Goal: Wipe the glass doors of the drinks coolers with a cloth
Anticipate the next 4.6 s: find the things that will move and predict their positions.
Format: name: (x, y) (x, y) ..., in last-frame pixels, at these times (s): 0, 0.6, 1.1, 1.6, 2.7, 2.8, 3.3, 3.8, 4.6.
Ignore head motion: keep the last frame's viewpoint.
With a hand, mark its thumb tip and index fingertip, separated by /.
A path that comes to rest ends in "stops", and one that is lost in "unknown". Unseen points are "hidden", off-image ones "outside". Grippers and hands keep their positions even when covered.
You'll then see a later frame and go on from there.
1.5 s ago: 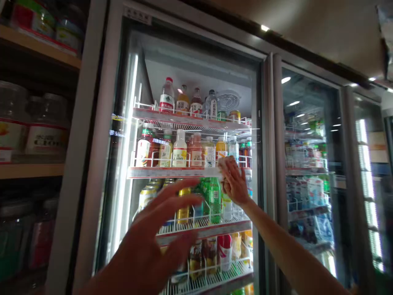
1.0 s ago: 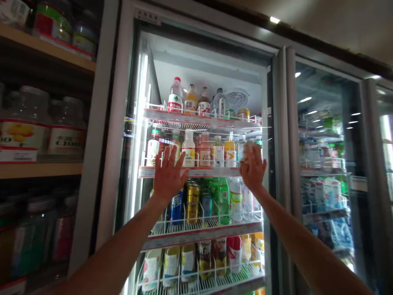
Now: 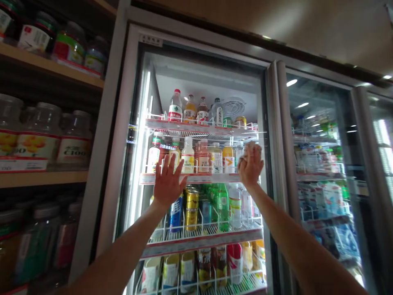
crumpled beige cleaning cloth: (251, 153) (215, 150) (216, 139) (256, 139) (189, 165) (195, 165) (243, 167) (271, 181) (229, 189)
left hand: (186, 176)/(184, 160) (170, 152)/(164, 138) (170, 153)/(165, 139) unknown
right hand: (243, 161)/(245, 149) (221, 158)/(214, 146) (217, 149)/(211, 136) (245, 143)/(248, 132) (195, 175)/(188, 163) (198, 178)/(191, 166) (236, 177)/(236, 164) (258, 186)/(262, 173) (220, 204)/(218, 190)

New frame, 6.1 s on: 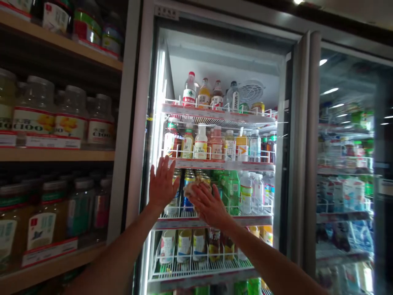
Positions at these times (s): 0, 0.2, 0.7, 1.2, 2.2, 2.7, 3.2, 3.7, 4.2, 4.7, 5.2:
crumpled beige cleaning cloth: (196, 193) (215, 158) (212, 163) (213, 187) (232, 166) (242, 184) (276, 187) (247, 160) (201, 170) (209, 203) (227, 173)
left hand: (179, 177)/(175, 160) (178, 177)/(175, 161) (178, 177)/(175, 161) (177, 177)/(174, 161) (178, 177)/(175, 161) (179, 178)/(175, 162) (179, 180)/(176, 164) (179, 182)/(176, 166) (176, 187)/(175, 171) stops
right hand: (198, 198)/(190, 186) (209, 179)/(205, 165) (209, 183)/(204, 169) (214, 195)/(207, 182) (226, 186)/(225, 171) (242, 191)/(238, 177) (271, 191)/(273, 178) (239, 177)/(240, 162) (200, 191)/(192, 177) (212, 206)/(203, 195) (224, 191)/(219, 177)

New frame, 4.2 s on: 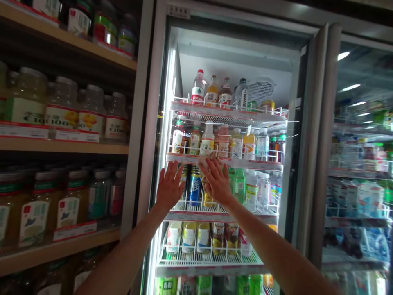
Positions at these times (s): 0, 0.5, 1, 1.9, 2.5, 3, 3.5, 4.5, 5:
crumpled beige cleaning cloth: (208, 166) (215, 198) (234, 170) (273, 183) (280, 166) (269, 150) (253, 151) (258, 125) (224, 111)
left hand: (184, 181)/(184, 166) (184, 182)/(184, 167) (184, 181)/(184, 167) (184, 182)/(184, 167) (184, 182)/(185, 168) (183, 181)/(184, 168) (182, 182)/(184, 168) (202, 147)/(201, 131) (184, 165)/(187, 152)
right hand: (206, 186)/(200, 173) (218, 201)/(209, 190) (230, 187)/(226, 174) (263, 195)/(268, 180) (265, 178)/(269, 164) (257, 161)/(259, 146) (256, 159)/(253, 145) (251, 134)/(248, 121) (218, 127)/(214, 112)

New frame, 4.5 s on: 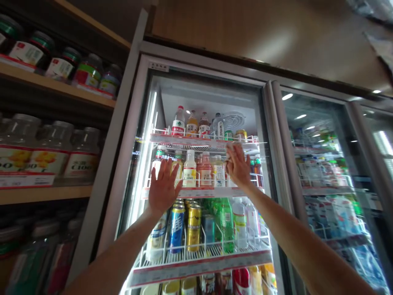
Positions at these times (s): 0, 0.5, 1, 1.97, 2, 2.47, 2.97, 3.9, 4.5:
crumpled beige cleaning cloth: (233, 153) (201, 142) (157, 183) (194, 266) (195, 262) (213, 236) (249, 222) (239, 227) (238, 215)
left hand: (181, 179)/(179, 163) (160, 202)/(164, 187) (127, 215)/(128, 198) (172, 251)/(175, 229) (174, 251)/(177, 228) (183, 242)/(183, 222) stops
right hand: (228, 162)/(224, 150) (197, 157)/(192, 144) (153, 211)/(144, 196) (198, 267)/(185, 255) (200, 266)/(186, 253) (214, 258)/(205, 242) (238, 238)/(237, 218) (239, 240)/(235, 222) (229, 228)/(227, 212)

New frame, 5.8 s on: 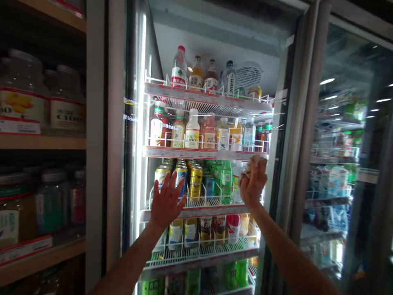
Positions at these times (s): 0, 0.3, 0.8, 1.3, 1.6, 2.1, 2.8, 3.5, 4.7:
crumpled beige cleaning cloth: (255, 167) (262, 158) (268, 145) (235, 140) (267, 129) (228, 132) (234, 113) (212, 131) (234, 141)
left hand: (186, 195)/(184, 178) (187, 195)/(184, 178) (174, 155)/(168, 134) (194, 156)/(191, 137) (194, 156)/(191, 138) unknown
right hand: (247, 176)/(250, 161) (254, 167)/(256, 153) (256, 155)/(262, 141) (238, 151)/(234, 137) (258, 137)/(263, 124) (230, 144)/(223, 130) (227, 126)/(226, 109) (206, 149)/(202, 131) (223, 152)/(226, 137)

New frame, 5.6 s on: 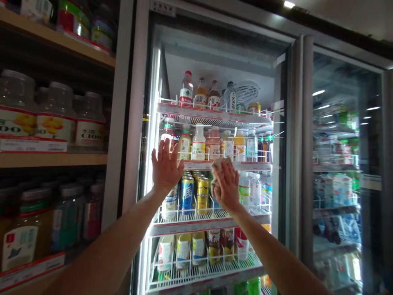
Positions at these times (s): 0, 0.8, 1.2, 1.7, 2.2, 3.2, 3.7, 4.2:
crumpled beige cleaning cloth: (221, 170) (232, 164) (245, 159) (260, 160) (216, 161) (208, 163) (220, 185) (211, 187)
left hand: (183, 160)/(180, 143) (183, 160)/(179, 144) (183, 159)/(179, 144) (184, 159)/(180, 144) (197, 161)/(196, 147) (215, 179)/(216, 167) (223, 196)/(225, 182) (211, 198)/(215, 185)
right hand: (221, 181)/(217, 166) (235, 173)/(229, 161) (244, 171)/(241, 158) (254, 170)/(254, 157) (213, 174)/(218, 156) unknown

